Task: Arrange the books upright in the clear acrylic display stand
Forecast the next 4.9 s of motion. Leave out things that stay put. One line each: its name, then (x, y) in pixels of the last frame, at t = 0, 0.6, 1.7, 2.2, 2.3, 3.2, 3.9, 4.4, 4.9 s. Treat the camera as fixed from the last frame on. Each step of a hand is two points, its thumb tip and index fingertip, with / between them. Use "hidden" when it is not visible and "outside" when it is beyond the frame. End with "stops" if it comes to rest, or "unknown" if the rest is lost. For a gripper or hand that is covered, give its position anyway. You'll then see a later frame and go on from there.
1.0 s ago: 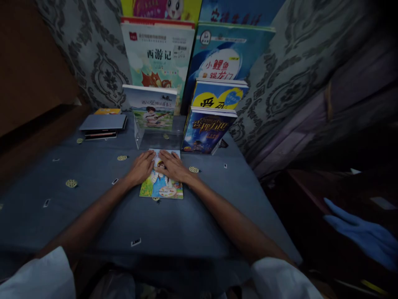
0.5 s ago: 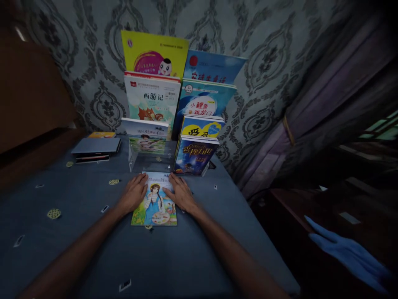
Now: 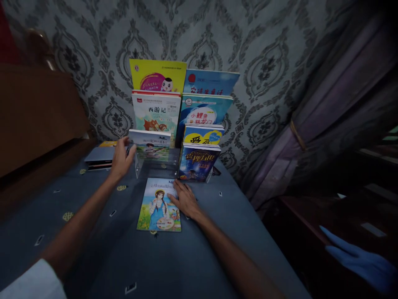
right hand: (169, 193)/(172, 182) (168, 193)/(172, 182) (168, 193)/(170, 181) (160, 194)/(160, 184) (155, 193)/(155, 183) (171, 190)/(173, 181) (167, 212)/(171, 197) (168, 217)/(170, 200) (165, 213)/(169, 195)

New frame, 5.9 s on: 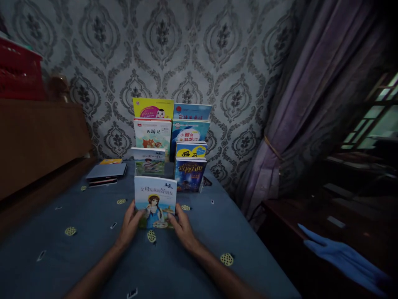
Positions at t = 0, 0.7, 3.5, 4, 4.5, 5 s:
light blue book with a girl in a straw hat on the cover: (155, 203) (159, 231) (158, 232) (158, 232) (158, 230) (158, 236)
left hand: (146, 205)/(145, 197) (148, 231)/(157, 221) unknown
right hand: (169, 210)/(165, 200) (160, 221)/(150, 214) unknown

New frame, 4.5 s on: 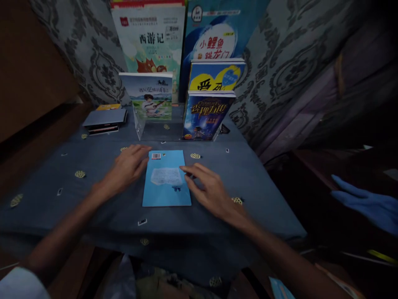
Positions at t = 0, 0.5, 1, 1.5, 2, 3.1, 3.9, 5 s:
light blue book with a girl in a straw hat on the cover: (167, 177) (167, 180) (167, 182) (169, 181) (171, 178) (165, 171) (168, 171) (174, 172)
left hand: (150, 160)/(154, 152) (164, 163)/(169, 156) (174, 159)/(184, 155) (160, 161)/(166, 155) (161, 171)/(164, 159) (179, 153)/(189, 148) (188, 202)/(204, 195) (163, 164)/(170, 157)
right hand: (186, 178)/(177, 170) (172, 177)/(169, 167) (172, 175)/(169, 165) (179, 162)/(177, 154) (181, 159)/(177, 150) (190, 153)/(186, 140) (186, 156)/(182, 148) (180, 159)/(173, 152)

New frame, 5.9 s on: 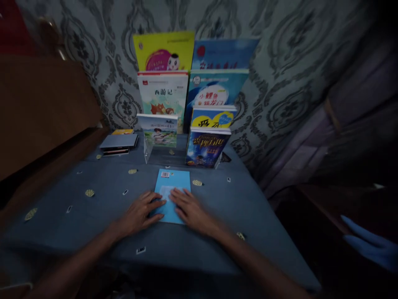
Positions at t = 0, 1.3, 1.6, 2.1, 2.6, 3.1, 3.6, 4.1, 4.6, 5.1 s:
light blue book with a girl in a straw hat on the cover: (172, 194) (171, 213) (170, 226) (171, 203) (178, 177) (168, 170) (159, 107) (160, 122) (164, 128) (165, 129)
left hand: (162, 214)/(168, 202) (167, 198)/(172, 184) (166, 206)/(173, 192) (154, 181)/(169, 190) (163, 181)/(162, 169) (156, 179)/(153, 164) (145, 119)/(142, 106) (145, 124)/(145, 116) (147, 121)/(148, 121) (145, 118)/(149, 121)
right hand: (176, 210)/(167, 200) (182, 265)/(169, 222) (189, 273)/(166, 241) (186, 209)/(179, 198) (182, 182)/(183, 173) (178, 179)/(172, 170) (168, 121)/(167, 113) (174, 127)/(173, 121) (177, 126)/(174, 124) (180, 121)/(178, 122)

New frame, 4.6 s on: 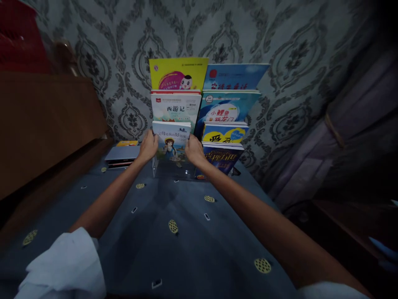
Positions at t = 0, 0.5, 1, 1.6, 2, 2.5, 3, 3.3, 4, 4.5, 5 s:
left hand: (156, 135)/(156, 135) (154, 132)/(157, 135) (155, 129)/(154, 124) (159, 126)/(162, 120) (161, 123)/(163, 120) (161, 123)/(161, 119) (158, 128)/(160, 121) (140, 138)/(142, 130) (138, 163)/(133, 153) (129, 159)/(132, 157) (131, 159)/(132, 158)
right hand: (187, 141)/(183, 138) (189, 136)/(186, 136) (187, 141)/(186, 135) (187, 144)/(189, 128) (184, 140)/(180, 124) (184, 140)/(179, 126) (188, 144)/(180, 133) (188, 165)/(176, 154) (180, 202)/(171, 199) stops

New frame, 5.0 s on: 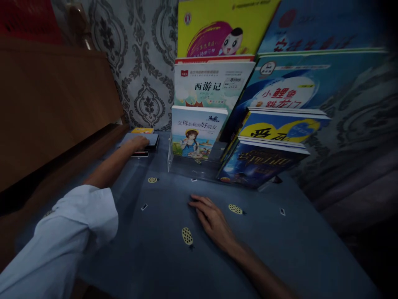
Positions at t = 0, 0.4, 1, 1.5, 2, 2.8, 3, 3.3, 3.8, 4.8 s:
plain grey-blue notebook: (139, 140) (133, 147) (171, 206) (212, 229) (207, 231) (210, 232) (211, 234) (211, 248) (201, 243) (203, 255)
left hand: (144, 148)/(146, 147) (138, 159)/(139, 159) (183, 230)/(188, 218) (195, 254)/(199, 256) (187, 224)/(189, 205) (245, 284)/(228, 230) (240, 288)/(231, 235) (214, 251)/(225, 238) (186, 216)/(191, 207) (184, 228)/(189, 212)
right hand: (196, 209)/(185, 205) (196, 208)/(185, 203) (208, 206)/(196, 198) (190, 233)/(176, 222) (220, 222)/(211, 204) (228, 226)/(218, 209) (231, 231)/(221, 212) (232, 278)/(228, 249) (204, 257)/(193, 241) outside/(218, 272)

